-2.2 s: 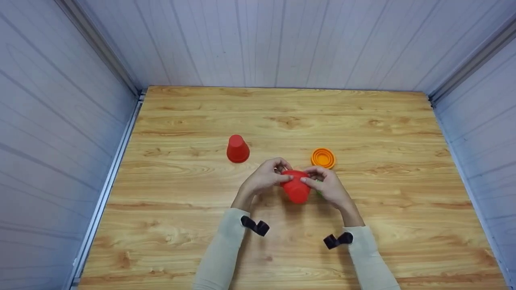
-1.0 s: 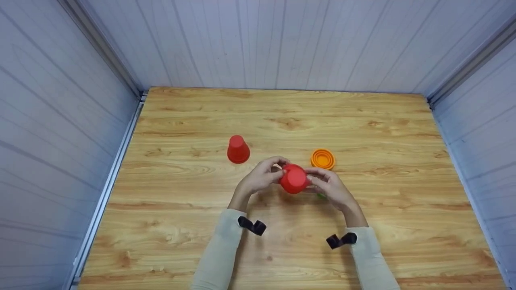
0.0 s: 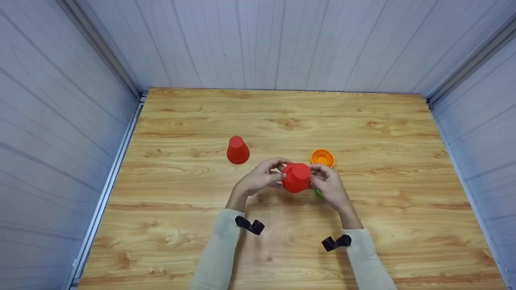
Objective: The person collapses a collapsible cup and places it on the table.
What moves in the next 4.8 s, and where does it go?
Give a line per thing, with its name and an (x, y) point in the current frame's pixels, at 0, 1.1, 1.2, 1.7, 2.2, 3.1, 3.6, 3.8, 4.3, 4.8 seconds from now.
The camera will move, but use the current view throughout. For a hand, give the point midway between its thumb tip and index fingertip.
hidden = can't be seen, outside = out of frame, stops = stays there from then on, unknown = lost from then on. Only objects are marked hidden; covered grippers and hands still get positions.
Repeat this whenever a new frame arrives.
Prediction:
red collapsible cup: (296, 177) (295, 173) (296, 173) (296, 168) (296, 165) (295, 167) stops

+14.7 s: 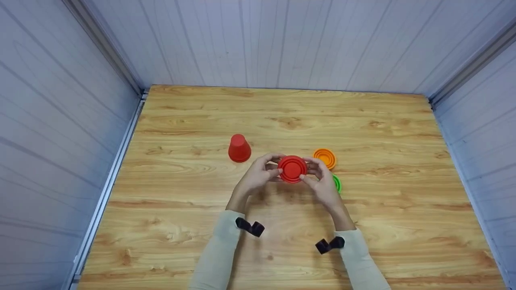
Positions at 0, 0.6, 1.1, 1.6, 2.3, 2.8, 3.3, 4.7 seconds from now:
red collapsible cup: (292, 169) (291, 168) (291, 167) (292, 167) (291, 167) (292, 168) (290, 163) (293, 157)
right hand: (299, 165) (300, 167) (301, 167) (300, 167) (301, 164) (301, 164) (300, 160) (301, 155)

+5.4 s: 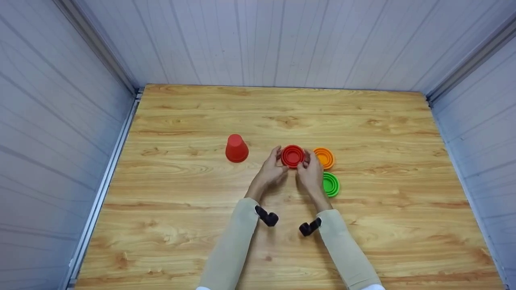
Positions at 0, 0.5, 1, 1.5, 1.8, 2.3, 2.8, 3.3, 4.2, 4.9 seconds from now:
red collapsible cup: (236, 149) (236, 149) (236, 149) (236, 149) (236, 149) (236, 149) (236, 148) (239, 147) (269, 152) (280, 161)
left hand: (282, 155) (279, 156) (268, 158) (242, 159) (233, 156) (228, 146) (232, 144) (235, 143) (265, 146) (278, 155)

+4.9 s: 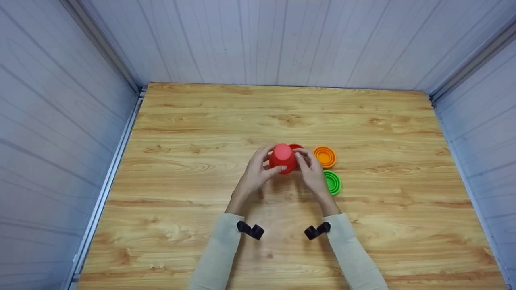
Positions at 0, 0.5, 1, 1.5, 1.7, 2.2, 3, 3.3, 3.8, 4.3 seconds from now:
red collapsible cup: (282, 159) (283, 161) (279, 171) (279, 175) (279, 176) (281, 174) stops
left hand: (280, 153) (271, 151) (273, 156) (272, 162) stops
right hand: (292, 151) (293, 153) (288, 159) (285, 165) (285, 166) (286, 165) stops

